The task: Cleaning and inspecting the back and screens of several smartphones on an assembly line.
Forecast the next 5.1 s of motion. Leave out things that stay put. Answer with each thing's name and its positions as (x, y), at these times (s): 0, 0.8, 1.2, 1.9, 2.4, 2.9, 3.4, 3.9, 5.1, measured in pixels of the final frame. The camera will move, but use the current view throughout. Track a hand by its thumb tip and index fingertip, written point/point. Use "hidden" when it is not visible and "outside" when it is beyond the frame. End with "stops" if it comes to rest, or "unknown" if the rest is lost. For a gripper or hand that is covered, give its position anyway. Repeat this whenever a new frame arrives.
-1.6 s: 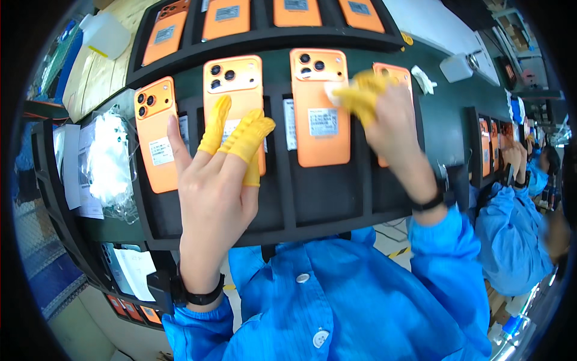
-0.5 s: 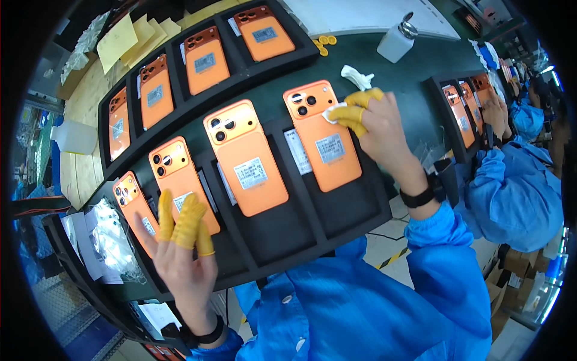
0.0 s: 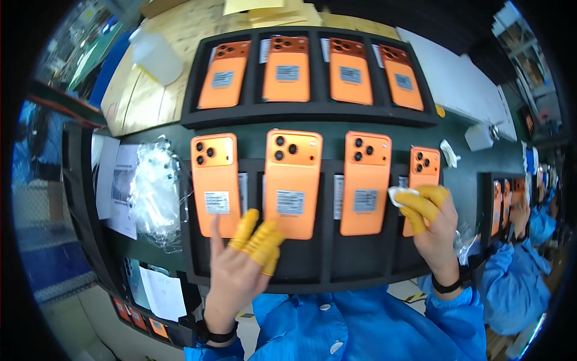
small white wiping cloth: (398, 194) (293, 165) (278, 150) (325, 146) (306, 170) (323, 147) (295, 152) (325, 140) (269, 203)
left hand: (269, 250)/(276, 235) (305, 262)/(307, 235) (295, 259)/(307, 230) (301, 256)/(304, 231) stops
right hand: (399, 215)/(397, 199) (311, 184)/(295, 154) (304, 172)/(284, 143) (328, 171)/(327, 148) (320, 179)/(312, 162) (340, 168)/(321, 146) (323, 169)/(300, 151) (347, 162)/(323, 145) (291, 228)/(274, 204)

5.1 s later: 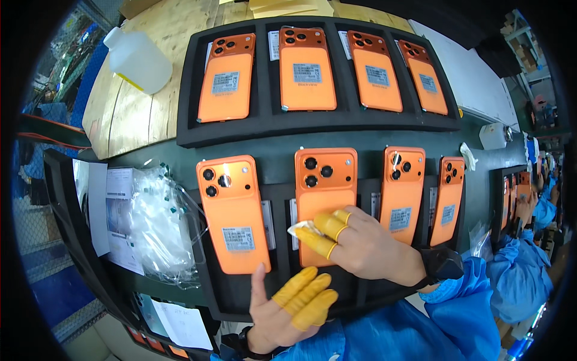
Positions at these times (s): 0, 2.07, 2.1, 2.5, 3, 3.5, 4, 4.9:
small white wiping cloth: (300, 227) (230, 160) (233, 170) (246, 164) (228, 210) (242, 271) (246, 217) (326, 156)
left hand: (319, 296)/(325, 290) (283, 282)/(274, 259) (284, 282)/(275, 259) unknown
right hand: (326, 252)/(307, 230) (260, 190)/(233, 169) (262, 192)/(233, 175) (272, 185)/(259, 164) (254, 225)/(232, 209) (265, 284)/(260, 277) (273, 220)/(261, 218) (329, 148)/(326, 141)

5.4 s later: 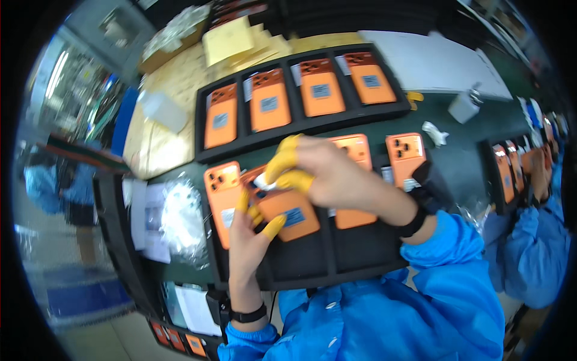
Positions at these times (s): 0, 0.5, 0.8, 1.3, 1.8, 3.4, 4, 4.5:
small white wiping cloth: (264, 181) (454, 158) (433, 162) (439, 163) stops
orange smartphone: (282, 202) (336, 213) (365, 220) (373, 227) (386, 238) hidden hidden hidden
left hand: (281, 219)/(255, 187) (329, 231)/(315, 195) (363, 239)/(350, 201) (368, 245)/(358, 206) (380, 247)/(376, 214) unknown
right hand: (280, 184)/(270, 175) (450, 162)/(453, 154) (438, 169)/(440, 160) (442, 171)/(448, 155) (413, 193)/(414, 170) (458, 188)/(460, 187) (457, 180)/(463, 171) (450, 190)/(455, 182)

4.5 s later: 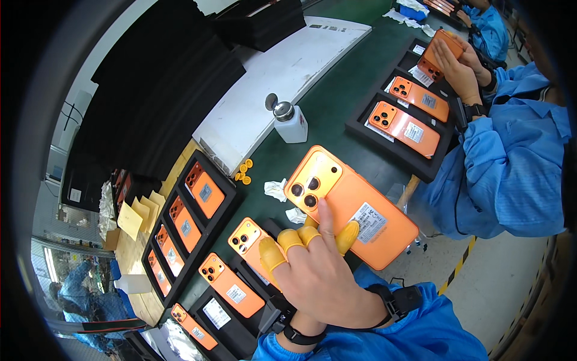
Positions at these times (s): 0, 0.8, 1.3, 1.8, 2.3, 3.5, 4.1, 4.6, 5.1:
right hand: (284, 261)/(283, 250) (283, 266)/(287, 244) (284, 257)/(292, 238) (283, 251)/(289, 232) (289, 289)/(283, 281) (274, 239)/(287, 229) (273, 239)/(284, 229) (276, 242)/(287, 233) (289, 306)/(293, 297)

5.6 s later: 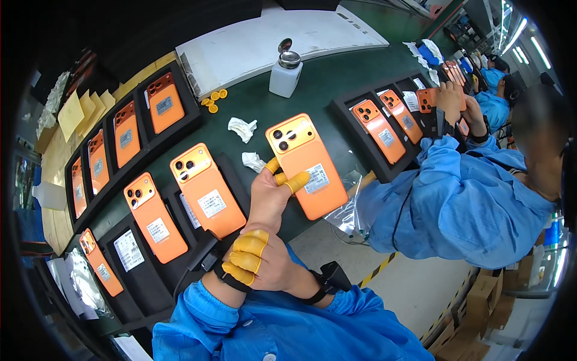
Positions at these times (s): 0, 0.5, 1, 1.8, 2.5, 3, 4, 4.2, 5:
orange smartphone: (307, 165) (310, 165) (310, 167) (324, 161) (417, 149) stops
left hand: (307, 176)/(296, 154) (311, 181)/(299, 154) (312, 183)/(299, 156) (317, 172)/(305, 149) (142, 263)/(132, 251) (161, 275)/(158, 267) (166, 273)/(166, 267) (163, 274)/(163, 268) (146, 267)/(147, 259)
right hand: (226, 268)/(231, 258) (226, 269)/(230, 257) (226, 270)/(230, 258) (229, 265)/(240, 261) (225, 223)/(232, 215) (238, 202)/(243, 195) (249, 223)/(256, 218) (241, 216)/(249, 214) (230, 231)/(237, 226)

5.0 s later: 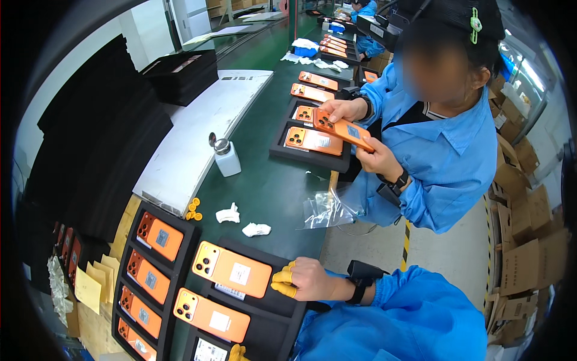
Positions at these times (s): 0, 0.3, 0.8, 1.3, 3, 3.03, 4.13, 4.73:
orange smartphone: (344, 131) (344, 131) (344, 131) (293, 243) (228, 325) (234, 314) (203, 354) (205, 353)
left hand: (238, 356)/(235, 350) (240, 357)/(238, 352) (243, 354)/(241, 350) (245, 355)/(243, 351) (249, 356)/(240, 354) (251, 354)/(243, 353) outside outside
right hand: (275, 286)/(277, 279) (276, 288)/(277, 281) (303, 329)/(285, 322) (306, 263)/(273, 221) (258, 355)/(221, 318) (258, 342)/(223, 300) (240, 295)/(224, 271) (274, 247)/(263, 230)

